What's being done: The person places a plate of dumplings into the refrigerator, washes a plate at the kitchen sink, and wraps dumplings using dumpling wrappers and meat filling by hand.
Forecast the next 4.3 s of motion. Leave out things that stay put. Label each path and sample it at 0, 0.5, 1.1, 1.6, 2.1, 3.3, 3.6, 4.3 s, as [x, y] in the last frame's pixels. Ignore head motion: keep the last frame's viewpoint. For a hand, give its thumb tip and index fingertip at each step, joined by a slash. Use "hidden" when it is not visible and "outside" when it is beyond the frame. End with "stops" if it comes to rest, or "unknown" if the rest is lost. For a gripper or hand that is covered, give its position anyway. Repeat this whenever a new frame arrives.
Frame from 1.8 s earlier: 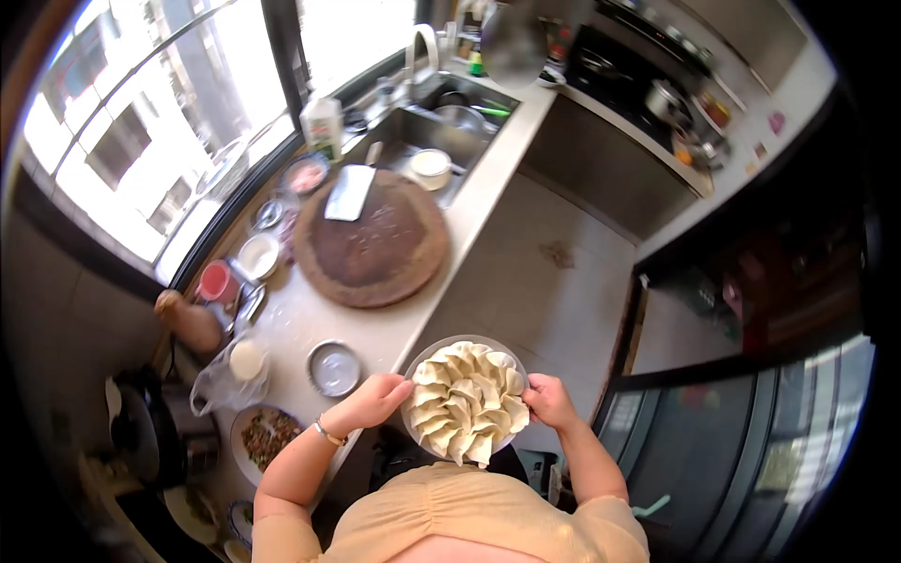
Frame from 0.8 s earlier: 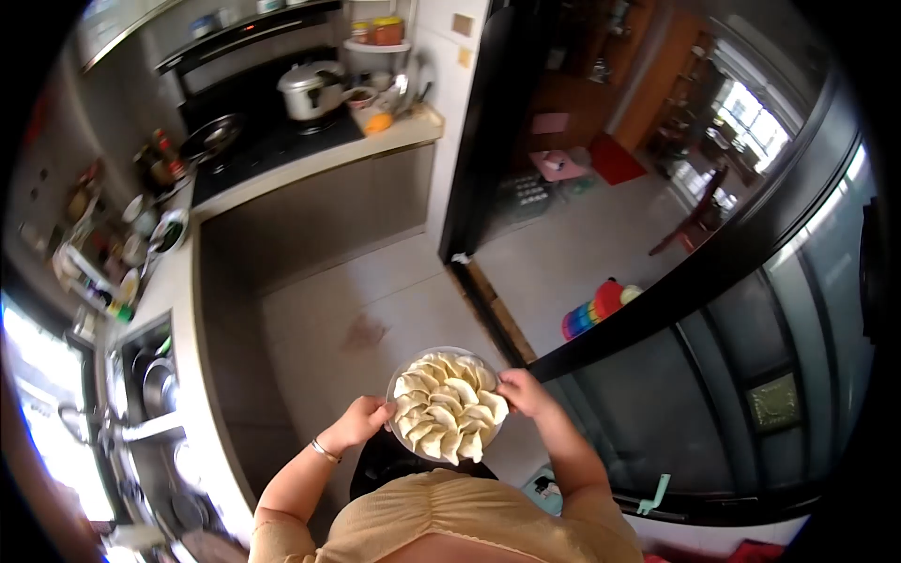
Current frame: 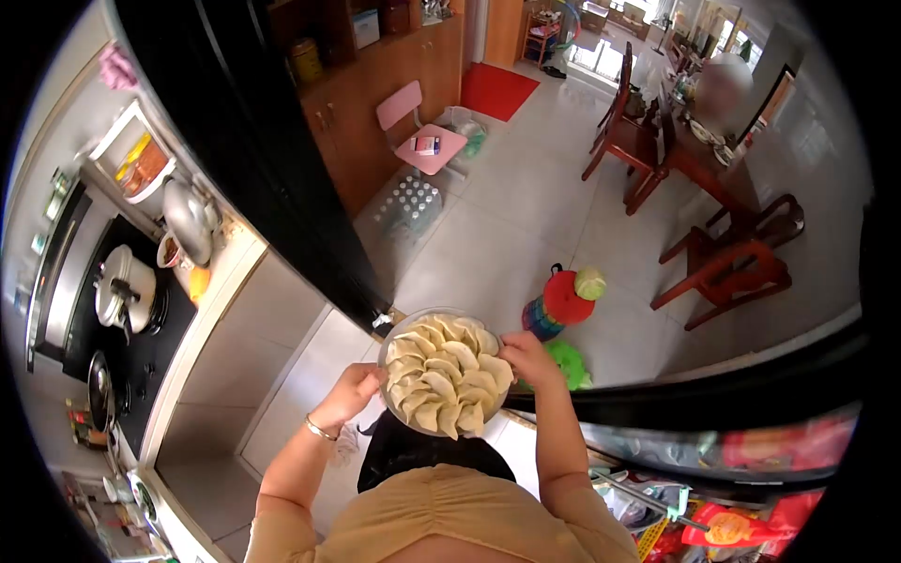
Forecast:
large plate heaped with fresh dumplings: [445, 374] [507, 187] [566, 109] [572, 65] [583, 43] [603, 22] [607, 16] [606, 12]
left hand: [384, 373]/[388, 386] [464, 168]/[464, 184] [542, 93]/[541, 103] [552, 55]/[553, 63] [568, 35]/[569, 40] [594, 18]/[594, 20] [599, 13]/[599, 15] [600, 9]/[600, 11]
right hand: [498, 351]/[496, 360] [551, 193]/[547, 198] [591, 118]/[591, 121] [590, 67]/[587, 70] [597, 47]/[595, 49] [611, 25]/[610, 25] [614, 18]/[613, 19] [619, 22]/[618, 24]

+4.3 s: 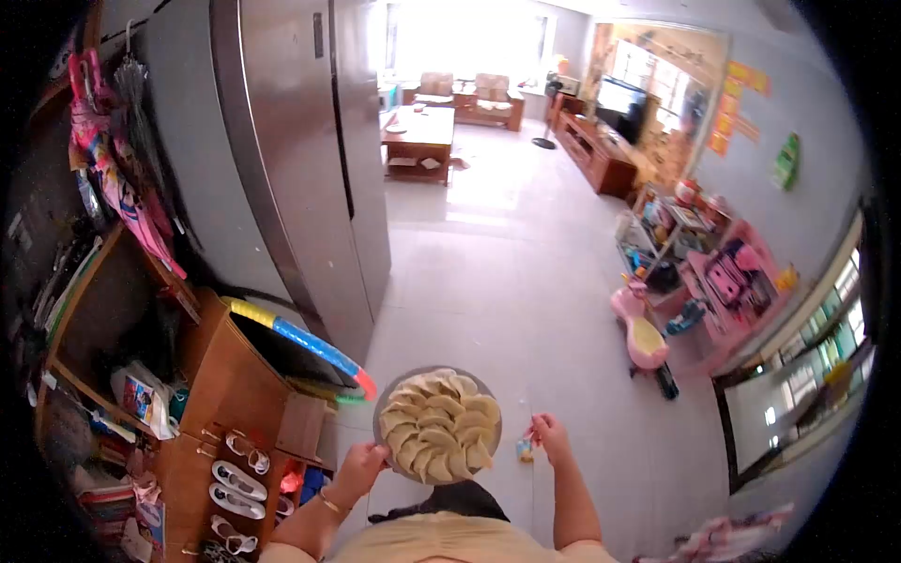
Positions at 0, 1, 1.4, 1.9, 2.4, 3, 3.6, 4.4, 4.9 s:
large plate heaped with fresh dumplings: [438, 424] [363, 176] [375, 196] [375, 220] [381, 226] [378, 217] [335, 221] [284, 199] [282, 192]
steel freezer door with shelves: [293, 183] [293, 183] [276, 177] [237, 192] [197, 265] [187, 291] [224, 199] stops
left hand: [385, 449]/[395, 456] [356, 221]/[364, 227] [388, 233]/[393, 237] [390, 254]/[398, 253] [393, 260]/[400, 259] [384, 247]/[387, 247] [351, 252]/[359, 251] [308, 225]/[307, 228] [308, 219]/[307, 222]
right hand: [535, 416]/[528, 425] [338, 192]/[334, 189] [316, 205]/[316, 205] [335, 227]/[333, 226] [352, 276]/[340, 282] [360, 291]/[351, 300] [332, 193]/[331, 196] [227, 189]/[224, 190] [217, 200]/[217, 204]

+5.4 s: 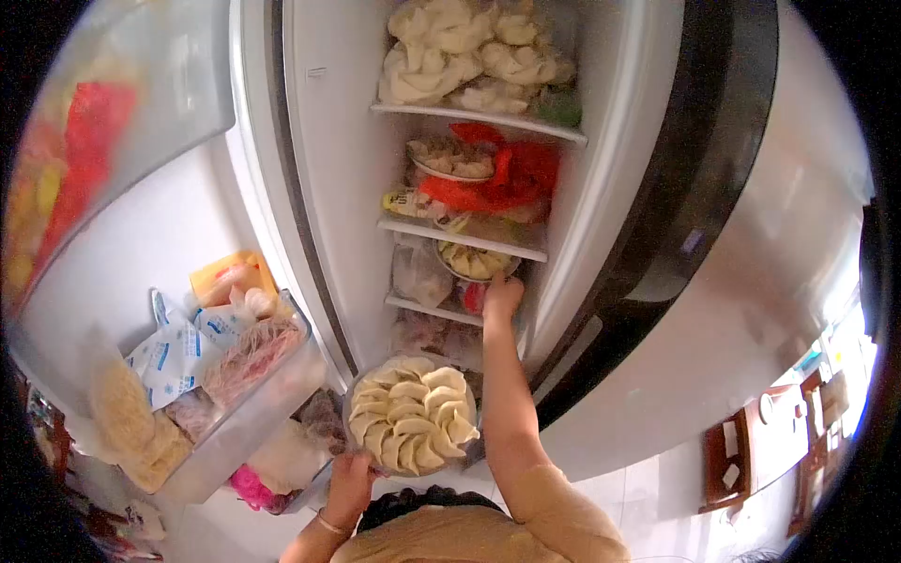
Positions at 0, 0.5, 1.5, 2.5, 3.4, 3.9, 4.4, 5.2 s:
large plate heaped with fresh dumplings: [411, 415] [407, 413] [477, 257] hidden [454, 240] stops
small grey plate of frozen dumplings: [476, 258] [461, 370] [467, 443] [465, 436] [463, 452] [447, 460] [425, 452] [431, 450]
left hand: [373, 461]/[376, 465] [366, 469]/[363, 469] [456, 252]/[462, 259] [458, 253]/[461, 254] [408, 389]/[410, 383] [390, 448]/[420, 447] [402, 445]/[418, 453] [408, 438]/[430, 452]
right hand: [501, 270]/[499, 281] [498, 391]/[494, 395] [496, 466]/[492, 472] [494, 469]/[492, 474] [505, 462]/[500, 464] stops

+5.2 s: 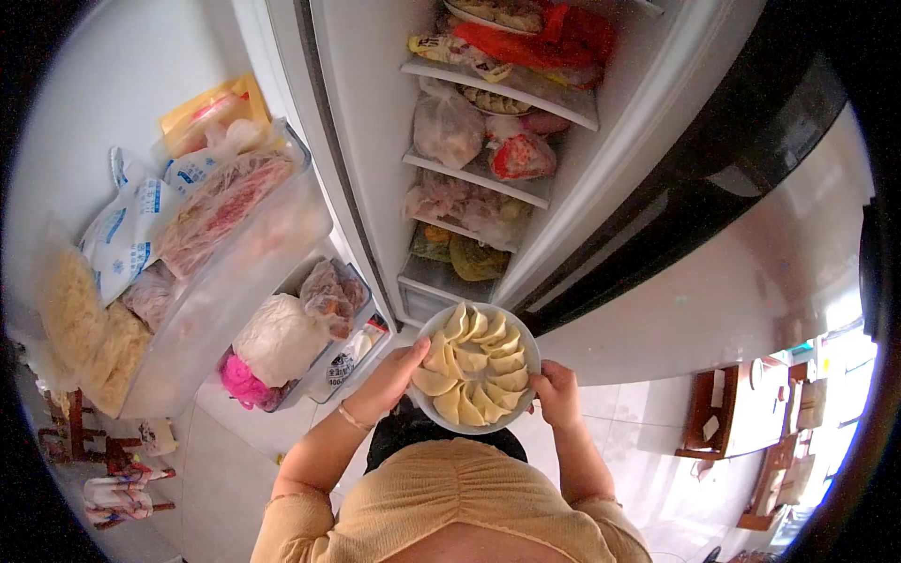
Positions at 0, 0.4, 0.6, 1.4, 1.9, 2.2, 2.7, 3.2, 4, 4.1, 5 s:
small grey plate of frozen dumplings: [473, 367] [469, 369] [471, 370] [463, 374] [462, 373] [464, 370] [462, 368] [462, 376] [466, 376] [466, 376] [467, 388]
frozen dumpling: hidden hidden hidden hidden hidden hidden hidden hidden [441, 335] [441, 335] [438, 356]
left hand: [421, 338]/[445, 356] [421, 347]/[442, 362] [421, 353]/[439, 364] [409, 356]/[435, 365] [407, 356]/[434, 370] [406, 354]/[436, 367] [399, 354]/[430, 360] [397, 358]/[429, 365] [405, 359]/[434, 364] [404, 361]/[433, 366] [414, 371]/[436, 376]
right hand: [533, 376]/[524, 377] [491, 377]/[494, 359] [457, 378]/[459, 365] [474, 383]/[476, 380] [488, 399]/[488, 391] [490, 379]/[493, 373] [510, 350]/[508, 337] [513, 360]/[512, 349] [519, 339]/[524, 336] [522, 338]/[529, 332] [484, 371]/[466, 354]

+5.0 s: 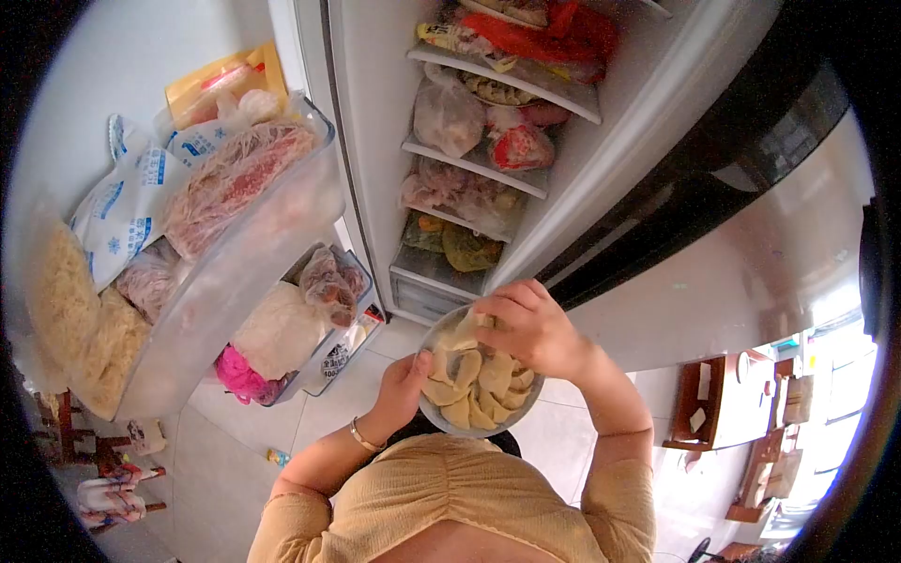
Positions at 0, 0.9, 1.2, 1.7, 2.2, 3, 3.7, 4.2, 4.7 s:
small grey plate of frozen dumplings: [479, 370] [479, 362] [469, 351] [465, 340] [465, 342] [467, 352] [459, 335] stops
frozen dumpling: [462, 332] [432, 305] stops
left hand: [427, 354]/[445, 361] [425, 349]/[444, 360] [406, 338]/[434, 342] [400, 329]/[429, 326] [398, 332]/[428, 331] [400, 346]/[430, 341] [397, 331]/[426, 328] [393, 325]/[422, 323] [392, 334]/[414, 320]
right hand: [502, 349]/[485, 332] [479, 340]/[483, 342] [543, 338]/[548, 330] [502, 379]/[504, 370] [514, 374]/[520, 368] [509, 349]/[516, 340] [489, 390]/[490, 377] [508, 385]/[513, 378] [518, 374]/[527, 372]

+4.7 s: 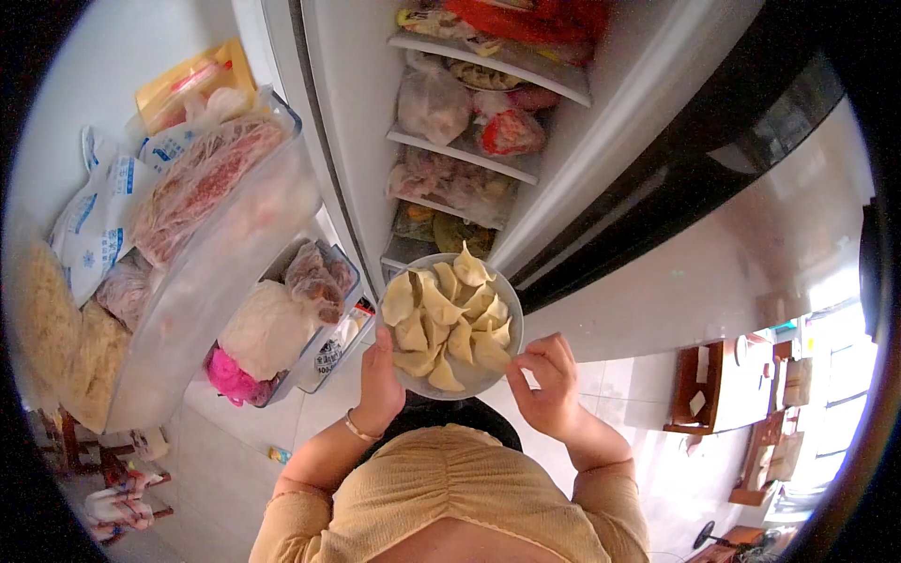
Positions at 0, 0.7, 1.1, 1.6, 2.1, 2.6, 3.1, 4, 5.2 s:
small grey plate of frozen dumplings: [449, 327] [448, 324] [450, 331] [463, 367] [470, 368] [470, 369] [475, 370] [475, 365] [465, 344]
left hand: [380, 330]/[403, 314] [376, 329]/[412, 322] [381, 335]/[408, 320] [400, 355]/[432, 362] [410, 357]/[437, 365] [406, 356]/[436, 360] [404, 355]/[436, 358] [405, 350]/[438, 353] [397, 332]/[424, 331]
right hand: [510, 367]/[519, 365] [478, 379]/[476, 372] [512, 332]/[515, 308] [506, 354]/[516, 360] [524, 356]/[529, 362] [520, 375]/[519, 368] [532, 381]/[534, 374] [523, 398]/[528, 388] [528, 354]/[515, 356]

